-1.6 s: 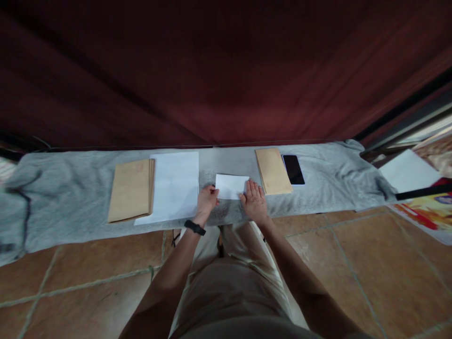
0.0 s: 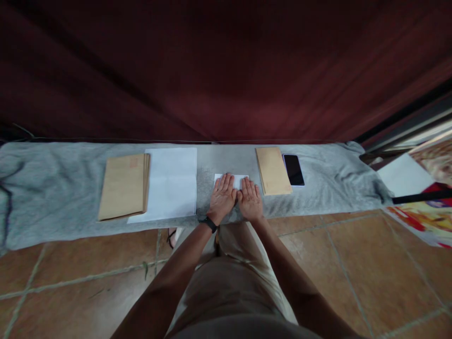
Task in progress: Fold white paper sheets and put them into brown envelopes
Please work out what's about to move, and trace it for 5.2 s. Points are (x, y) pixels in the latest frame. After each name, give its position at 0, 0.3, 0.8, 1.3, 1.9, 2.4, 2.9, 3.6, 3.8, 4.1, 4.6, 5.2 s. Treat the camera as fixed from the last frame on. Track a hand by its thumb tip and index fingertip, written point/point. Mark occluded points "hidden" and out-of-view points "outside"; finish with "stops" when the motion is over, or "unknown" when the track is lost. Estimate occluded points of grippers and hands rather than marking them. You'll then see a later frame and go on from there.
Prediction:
left hand: (234, 191)/(233, 178) (234, 192)/(231, 178) (231, 192)/(232, 179) (230, 192)/(231, 179) (228, 191)/(224, 178) (222, 192)/(216, 179) (223, 195)/(219, 181) (228, 211)/(223, 194) (234, 210)/(234, 195) (236, 211)/(238, 197) (240, 213)/(242, 199) (237, 208)/(240, 195)
right hand: (240, 193)/(242, 180) (240, 194)/(245, 182) (234, 191)/(235, 180) (233, 191)/(235, 179) (239, 193)/(243, 180) (243, 197)/(248, 184) (244, 201)/(247, 187) (246, 211)/(247, 197) (240, 206)/(240, 192) (231, 199)/(230, 188) (238, 185)/(238, 174) (241, 207)/(240, 194)

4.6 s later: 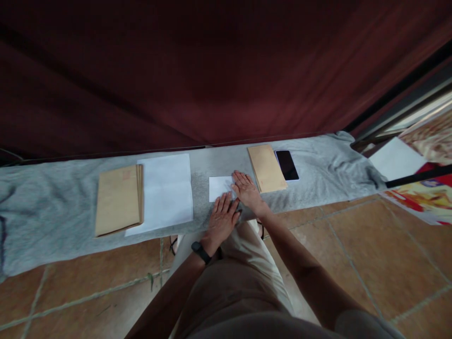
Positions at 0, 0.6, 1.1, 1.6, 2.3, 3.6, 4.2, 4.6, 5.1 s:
folded white paper sheet: (226, 188) (227, 188) (228, 188) (227, 188) (228, 188) (227, 190) (235, 174) (229, 186) (230, 185)
left hand: (238, 213)/(239, 200) (234, 209)/(237, 195) (241, 194)/(244, 183) (240, 195)/(238, 181) (218, 201)/(213, 187) unknown
right hand: (233, 186)/(233, 176) (238, 208)/(236, 195) (240, 211)/(238, 200) (240, 212)/(237, 200) (242, 211)/(240, 198) (241, 205)/(241, 192) (236, 189)/(231, 192) (231, 202)/(228, 205) (229, 203)/(227, 192)

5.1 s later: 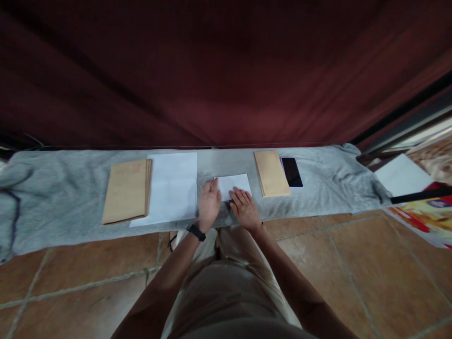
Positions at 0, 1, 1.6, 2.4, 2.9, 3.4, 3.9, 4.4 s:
left hand: (219, 193)/(219, 180) (234, 214)/(228, 199) (237, 204)/(234, 190) (233, 205)/(227, 190) (230, 208)/(228, 193) (234, 211)/(228, 193) (235, 210)/(231, 194) (231, 213)/(225, 196)
right hand: (232, 204)/(230, 193) (229, 191)/(229, 180) (240, 194)/(240, 182) (240, 193)/(240, 181) (230, 203)/(227, 192) (236, 207)/(235, 193) (242, 207)/(243, 192) (244, 207)/(246, 192)

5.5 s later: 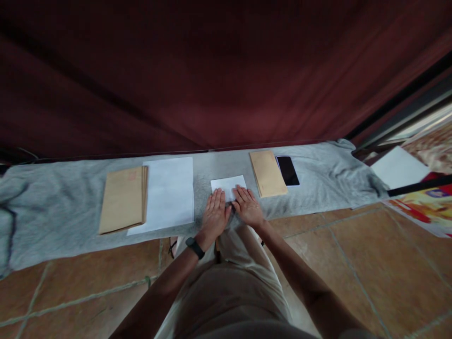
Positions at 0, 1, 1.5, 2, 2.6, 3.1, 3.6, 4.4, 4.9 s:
left hand: (229, 207)/(224, 192) (230, 198)/(229, 184) (228, 197)/(227, 182) (224, 197)/(218, 183) (222, 198)/(215, 185) (225, 199)/(220, 186) (228, 209)/(226, 195) (232, 216)/(230, 200) (232, 216)/(230, 201)
right hand: (234, 203)/(233, 190) (221, 191)/(218, 182) (226, 194)/(226, 182) (232, 194)/(233, 181) (234, 195)/(238, 181) (235, 195)/(237, 182) (231, 204)/(230, 190) (235, 212)/(231, 200) (238, 210)/(236, 197)

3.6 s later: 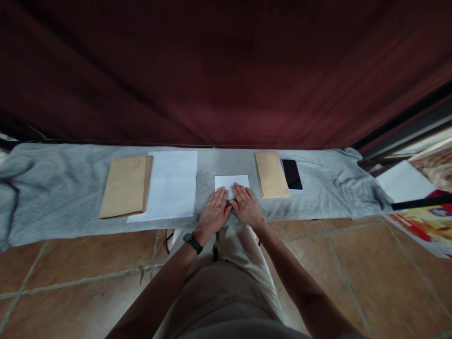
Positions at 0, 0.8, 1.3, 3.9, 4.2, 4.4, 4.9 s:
left hand: (229, 207)/(227, 192) (232, 214)/(231, 198) (232, 214)/(231, 199) (218, 186)/(216, 180) (221, 189)/(219, 181) (223, 190)/(223, 186) (222, 191)/(220, 185)
right hand: (232, 202)/(232, 188) (235, 211)/(232, 198) (238, 208)/(238, 195) (235, 200)/(234, 189) (235, 201)/(234, 190) (242, 196)/(242, 184) (251, 191)/(250, 189)

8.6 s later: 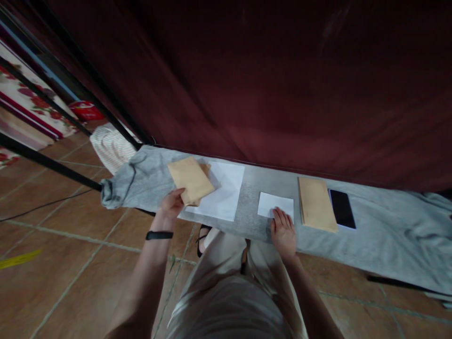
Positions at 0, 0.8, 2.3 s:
brown envelope: (191, 180) (247, 207) (243, 205)
left hand: (187, 190)/(187, 186) (260, 233)/(259, 232) (250, 227)/(258, 198)

